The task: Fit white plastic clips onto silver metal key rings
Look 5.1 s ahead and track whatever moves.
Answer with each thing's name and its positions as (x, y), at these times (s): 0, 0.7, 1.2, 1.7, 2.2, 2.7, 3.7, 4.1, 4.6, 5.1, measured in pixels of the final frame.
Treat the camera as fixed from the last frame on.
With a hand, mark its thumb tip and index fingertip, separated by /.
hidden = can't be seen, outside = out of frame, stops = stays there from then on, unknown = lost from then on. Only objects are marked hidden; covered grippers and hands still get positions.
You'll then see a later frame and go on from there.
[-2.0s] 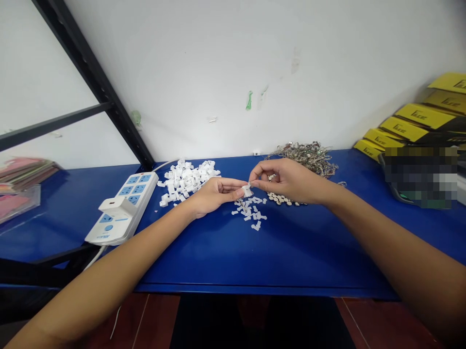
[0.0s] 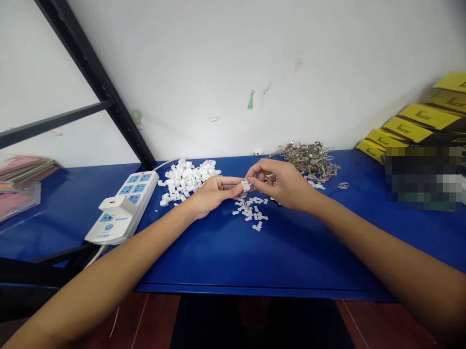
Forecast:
white plastic clip with key ring: (246, 185) (244, 185) (245, 188) (246, 187) (246, 188) (246, 186) (244, 182) (242, 182) (242, 183) (243, 167)
left hand: (248, 186)/(254, 183) (246, 184)/(251, 180) (245, 184)/(250, 182) (246, 186)/(251, 180) (247, 185)/(250, 184) (246, 185)/(251, 181) (243, 180)/(247, 179) (241, 179)/(245, 177) (244, 179)/(247, 177) (239, 176)/(238, 173)
right hand: (250, 180)/(250, 182) (248, 182)/(248, 185) (247, 183)/(247, 186) (256, 193)/(256, 198) (247, 184)/(251, 186) (251, 179)/(252, 183) (250, 179)/(243, 181) (252, 181)/(238, 183) (245, 185)/(238, 180) (243, 168)/(245, 166)

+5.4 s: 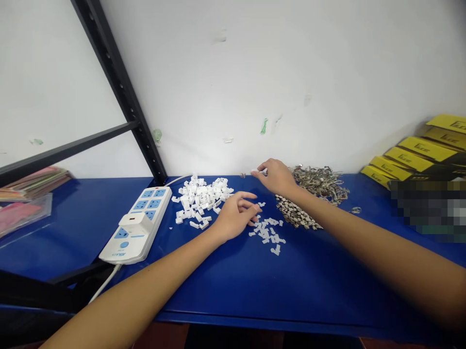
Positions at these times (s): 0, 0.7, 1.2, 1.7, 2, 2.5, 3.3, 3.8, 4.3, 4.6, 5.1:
white plastic clip: hidden (236, 204) (236, 205) (273, 194) (269, 208) (267, 197) (268, 199) (267, 200) (266, 199) (262, 194) (262, 193)
silver metal key ring: hidden hidden hidden hidden hidden hidden hidden (331, 166) (380, 132) (328, 155) (270, 204)
left hand: (264, 205)/(259, 199) (271, 222)/(271, 217) (272, 231)/(278, 236) (272, 218)/(269, 208) (266, 206)/(271, 199) (265, 202)/(266, 194) (269, 205)/(264, 199) (268, 206)/(265, 201) (267, 205)/(263, 199) (263, 197)/(262, 198) (266, 196)/(267, 201)
right hand: (253, 171)/(258, 172) (251, 177)/(258, 177) (238, 202)/(245, 205) (266, 187)/(266, 187) (266, 201)/(264, 207) (300, 174)/(299, 179) (334, 170)/(335, 169) (334, 166)/(337, 169) (379, 140)/(375, 141) (325, 156)/(323, 157) (272, 203)/(270, 206)

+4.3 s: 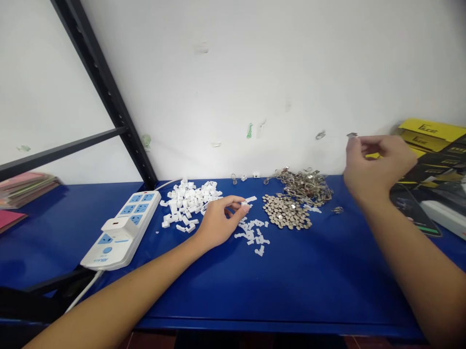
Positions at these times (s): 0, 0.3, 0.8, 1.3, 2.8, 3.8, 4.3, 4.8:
silver metal key ring: (352, 136) (307, 158) (253, 205) (247, 214) (239, 224) stops
left hand: (250, 206)/(248, 202) (246, 199)/(246, 200) (248, 197)/(250, 203) (251, 202)/(249, 203) (251, 206)/(252, 209) (250, 205)/(254, 211) stops
right hand: (351, 143)/(349, 144) (304, 159)/(303, 160) (254, 204)/(253, 208) (252, 207)/(257, 209) (253, 203)/(253, 208) (261, 210)/(265, 214) (274, 222)/(277, 222) (282, 229)/(288, 227)

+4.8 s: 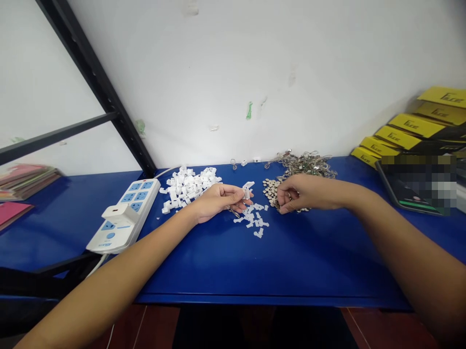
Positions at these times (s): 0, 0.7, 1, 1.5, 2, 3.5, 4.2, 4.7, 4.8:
right hand: (280, 212)/(286, 210) (253, 191)/(256, 192) (253, 193)/(251, 194) (264, 188)/(265, 192) (275, 215)/(280, 214) (251, 193)/(247, 195) (271, 207)/(274, 208) (257, 192)/(262, 193) (255, 188)/(258, 189)

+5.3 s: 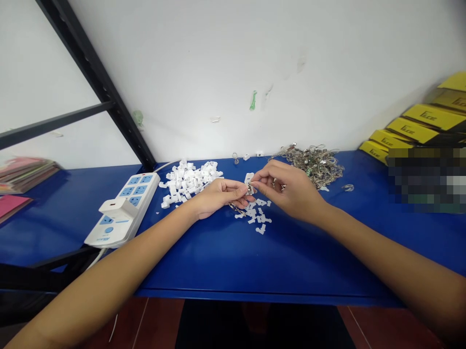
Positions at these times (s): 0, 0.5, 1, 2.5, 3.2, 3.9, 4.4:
silver metal key ring: (235, 207) (234, 207) (233, 207) (235, 207) (248, 198) (248, 206) (249, 207)
right hand: (256, 184)/(254, 185) (256, 186)/(251, 188) (257, 189)/(248, 193) (255, 192)/(246, 184) (257, 190)/(243, 188) (256, 215)/(255, 213) (254, 208)/(259, 210)

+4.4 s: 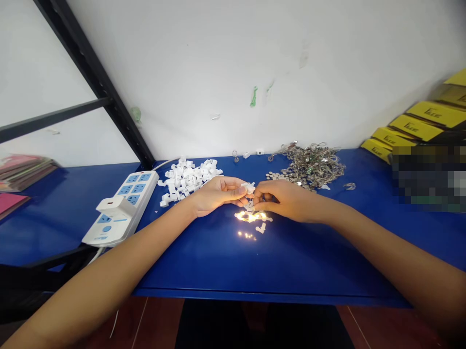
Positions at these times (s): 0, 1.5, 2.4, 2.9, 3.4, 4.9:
white plastic clip: (248, 187) (251, 198) (252, 194) stops
silver metal key ring: (249, 206) (250, 230) (234, 213) stops
left hand: (250, 192)/(253, 194) (256, 204)/(256, 204) (254, 194)/(258, 194) stops
right hand: (254, 207)/(259, 209) (261, 190)/(258, 194) (267, 186)/(260, 193) (266, 187)/(259, 192) (266, 189)/(258, 193) (263, 191)/(259, 197)

